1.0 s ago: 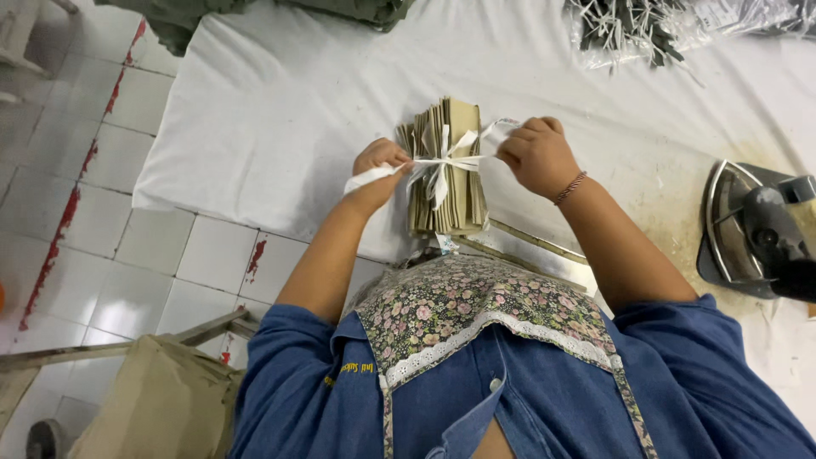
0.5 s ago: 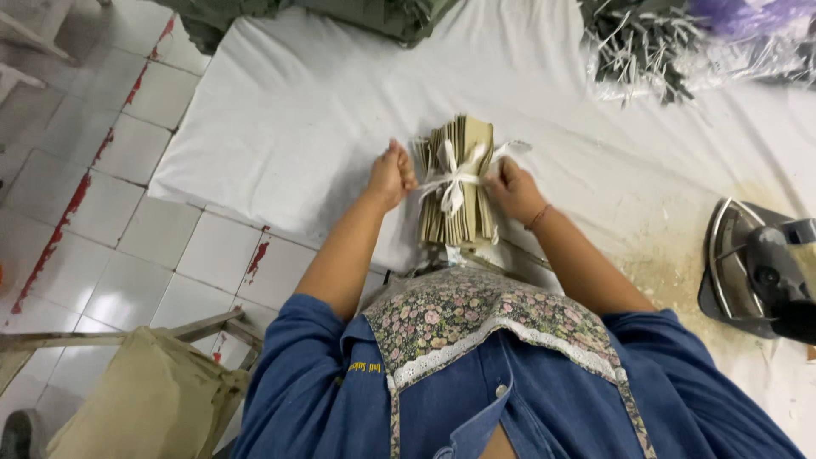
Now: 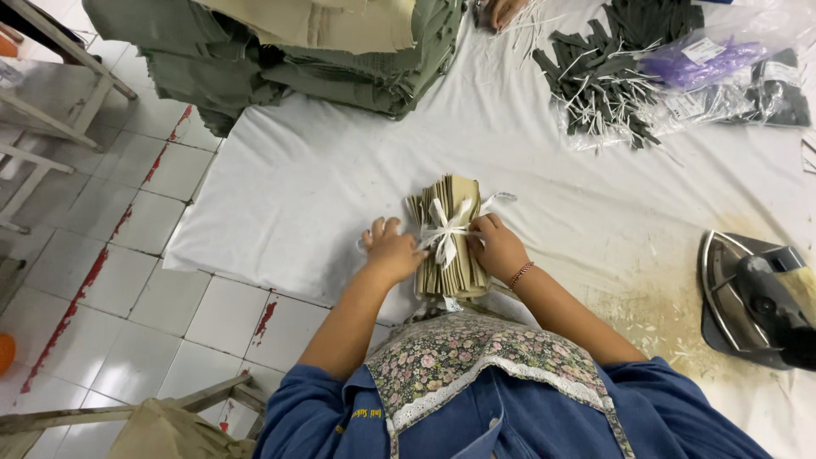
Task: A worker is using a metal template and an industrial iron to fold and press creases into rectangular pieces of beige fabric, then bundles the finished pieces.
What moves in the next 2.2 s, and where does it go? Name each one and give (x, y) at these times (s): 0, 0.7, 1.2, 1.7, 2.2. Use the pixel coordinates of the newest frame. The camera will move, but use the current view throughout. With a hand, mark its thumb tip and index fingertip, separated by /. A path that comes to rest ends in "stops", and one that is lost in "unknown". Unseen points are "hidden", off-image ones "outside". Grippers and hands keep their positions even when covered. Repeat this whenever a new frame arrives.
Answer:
left hand: (424, 256)/(410, 247) (450, 245)/(432, 230) (449, 212)/(450, 230) (458, 234)/(464, 230) (448, 224)/(456, 233)
right hand: (472, 246)/(475, 237) (466, 242)/(472, 243) (469, 239)/(475, 238) (478, 230)/(479, 239) (463, 228)/(471, 234)

